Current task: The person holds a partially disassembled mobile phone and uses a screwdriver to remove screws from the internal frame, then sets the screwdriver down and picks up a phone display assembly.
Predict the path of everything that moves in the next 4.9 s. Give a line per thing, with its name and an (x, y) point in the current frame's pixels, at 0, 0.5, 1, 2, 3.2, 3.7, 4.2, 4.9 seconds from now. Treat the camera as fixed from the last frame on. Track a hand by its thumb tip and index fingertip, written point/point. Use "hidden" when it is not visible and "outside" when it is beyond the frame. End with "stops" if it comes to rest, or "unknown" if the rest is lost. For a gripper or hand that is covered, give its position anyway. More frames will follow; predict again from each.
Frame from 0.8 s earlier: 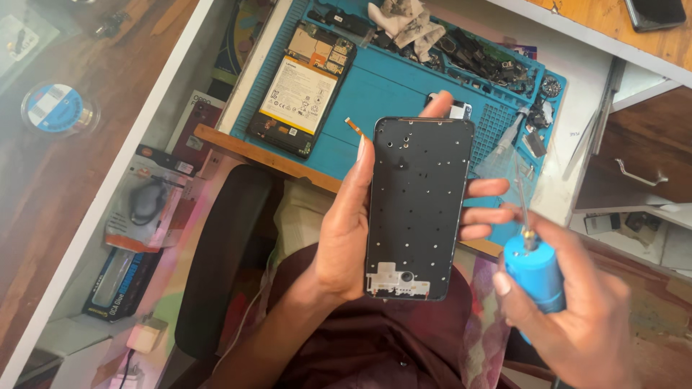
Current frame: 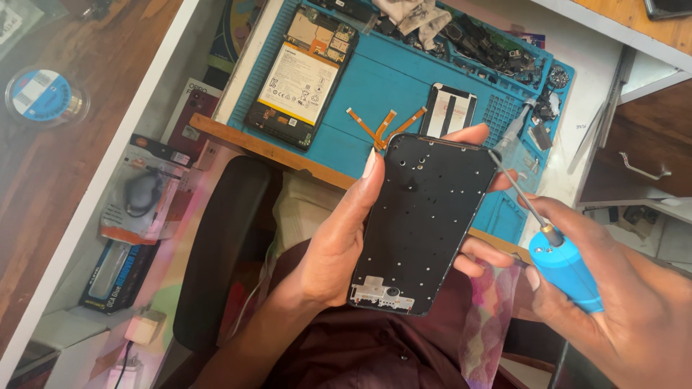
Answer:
black phone internal frame: (422, 224) (424, 225) (431, 234) (425, 238) (432, 240) (424, 237) (413, 231) (433, 242)
blue electric screwdriver: (563, 266) (569, 270) (585, 272) (624, 293) (604, 224) (558, 259) (549, 266) (528, 264)
left hand: (367, 143)/(478, 129) (373, 146)/(476, 140) (392, 150)/(463, 123) (384, 158)/(476, 161) (379, 149)/(471, 147) (359, 137)/(460, 135) (341, 141)/(459, 126) (379, 153)/(484, 154)
right hand: (534, 273)/(539, 200) (537, 276)/(544, 203) (554, 279)/(553, 201) (583, 279)/(585, 226) (541, 235)/(558, 173) (535, 275)/(521, 217) (542, 276)/(516, 221) (512, 290)/(506, 229)

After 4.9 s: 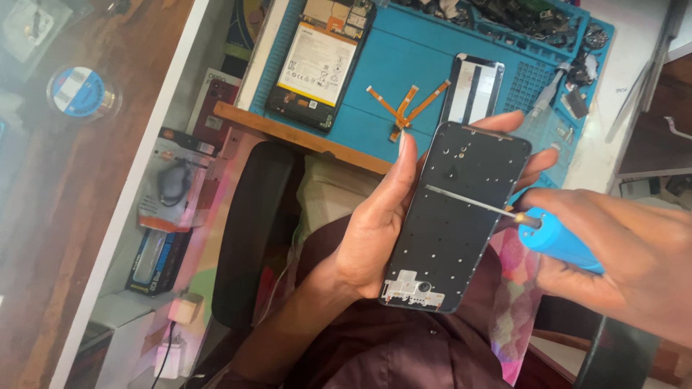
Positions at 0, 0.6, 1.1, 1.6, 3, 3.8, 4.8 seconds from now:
black phone internal frame: (454, 217) (368, 112) (377, 130) (386, 130) (485, 127) (487, 135) (470, 127)
blue electric screwdriver: (555, 238) (522, 111) (506, 95) (552, 115) outside outside outside
phone display assembly with silver-striped back: (472, 95) (472, 95) (472, 95) (511, 102) outside outside outside
left hand: (394, 127)/(507, 122) (371, 65)/(372, 33) (363, 77)/(378, 56) (385, 76)/(389, 58) (505, 102)/(519, 38) (524, 134)/(518, 97) (607, 142)/(665, 136)
right hand: (537, 264)/(530, 202) (471, 119)/(520, 98) (441, 120)/(522, 92) (501, 119)/(538, 87) (677, 129)/(675, 103) outside outside

